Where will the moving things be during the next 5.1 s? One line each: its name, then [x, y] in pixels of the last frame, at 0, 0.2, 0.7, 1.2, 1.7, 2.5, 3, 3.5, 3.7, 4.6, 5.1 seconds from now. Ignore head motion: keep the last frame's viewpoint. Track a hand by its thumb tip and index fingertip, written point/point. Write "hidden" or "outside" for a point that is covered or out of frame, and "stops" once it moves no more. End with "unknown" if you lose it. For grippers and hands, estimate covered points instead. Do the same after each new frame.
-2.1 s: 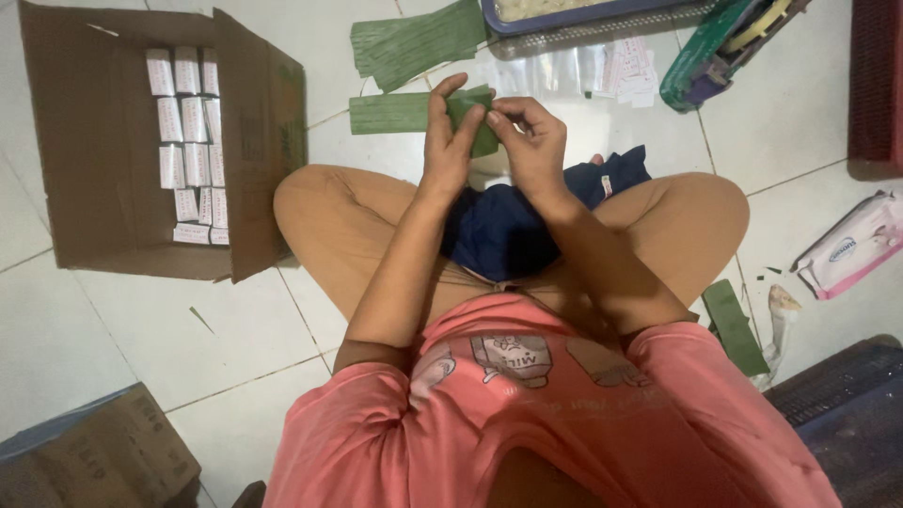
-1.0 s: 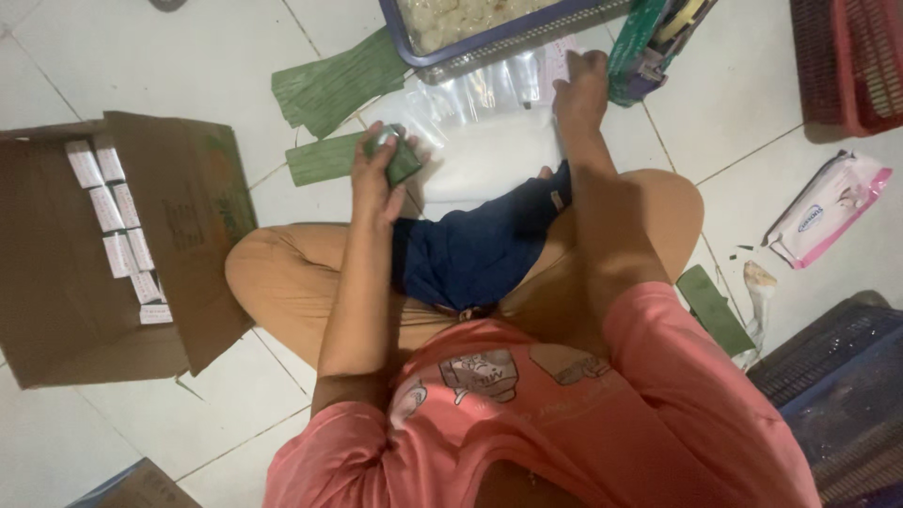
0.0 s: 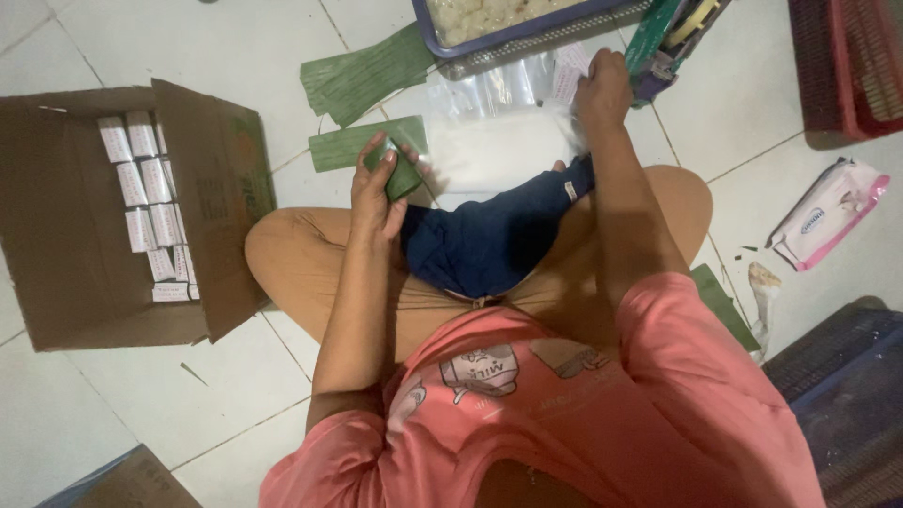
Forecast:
green banana-leaf packet: [397, 169] [405, 162] [391, 160] [400, 176] [403, 176] [412, 163] [483, 156] [495, 130] [496, 131] [419, 183] [241, 192]
small white printed label: hidden [592, 54] [458, 173] [453, 263] [422, 165] [421, 155] hidden hidden hidden hidden [233, 189]
left hand: [392, 154]/[384, 131] [402, 153]/[386, 129] [396, 157]/[364, 129] [407, 168]/[379, 141] [422, 166]/[374, 127] [418, 153]/[397, 116] [467, 146]/[468, 138] [487, 138]/[480, 123] [489, 145]/[485, 131] [415, 204]/[400, 177] [248, 209]/[215, 196]
right hand: [586, 67]/[591, 57] [597, 50]/[606, 44] [474, 177]/[476, 175] [464, 240]/[461, 238] [442, 168]/[446, 153] [435, 188]/[431, 151] [582, 85]/[613, 49] [664, 70]/[659, 67] [660, 91]/[653, 87] [432, 180]/[419, 153] [268, 200]/[230, 138]

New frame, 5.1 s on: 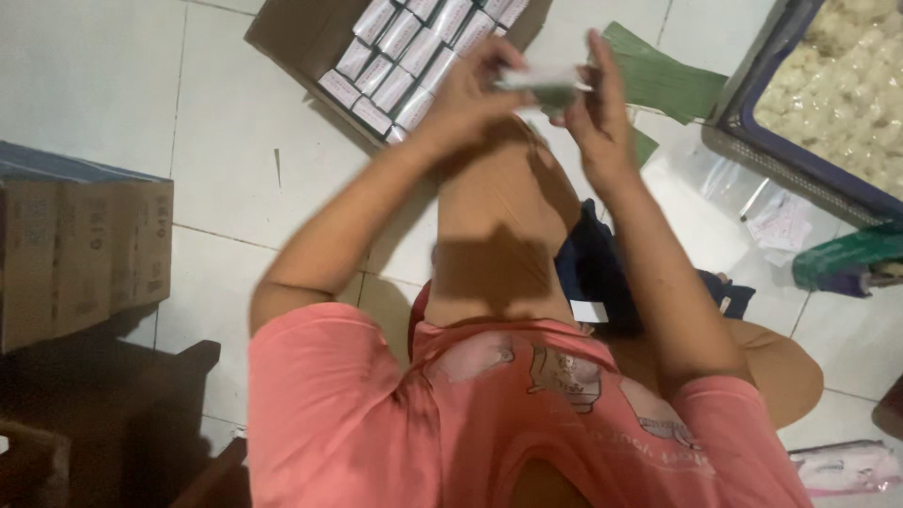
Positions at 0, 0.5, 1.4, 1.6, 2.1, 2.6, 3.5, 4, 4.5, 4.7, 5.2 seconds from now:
green banana-leaf packet: [543, 86] [367, 110] hidden hidden hidden hidden hidden hidden hidden hidden hidden
small white printed label: [587, 310] [587, 310] [587, 310] [587, 310] [642, 271] [774, 243] hidden hidden hidden hidden hidden
pale food pieces in clear plastic: hidden hidden hidden hidden hidden hidden hidden hidden [830, 23] [829, 34] [787, 146]
left hand: [527, 102]/[518, 69] [376, 95]/[363, 77] unknown
right hand: [557, 113]/[591, 40] [459, 153]/[465, 134] [685, 246]/[686, 254] [610, 314]/[619, 297] [652, 267]/[647, 259] [758, 240]/[788, 236] [687, 208]/[685, 190] [684, 204]/[689, 186] [679, 205]/[685, 189] [683, 203]/[688, 188] [784, 190]/[816, 177]

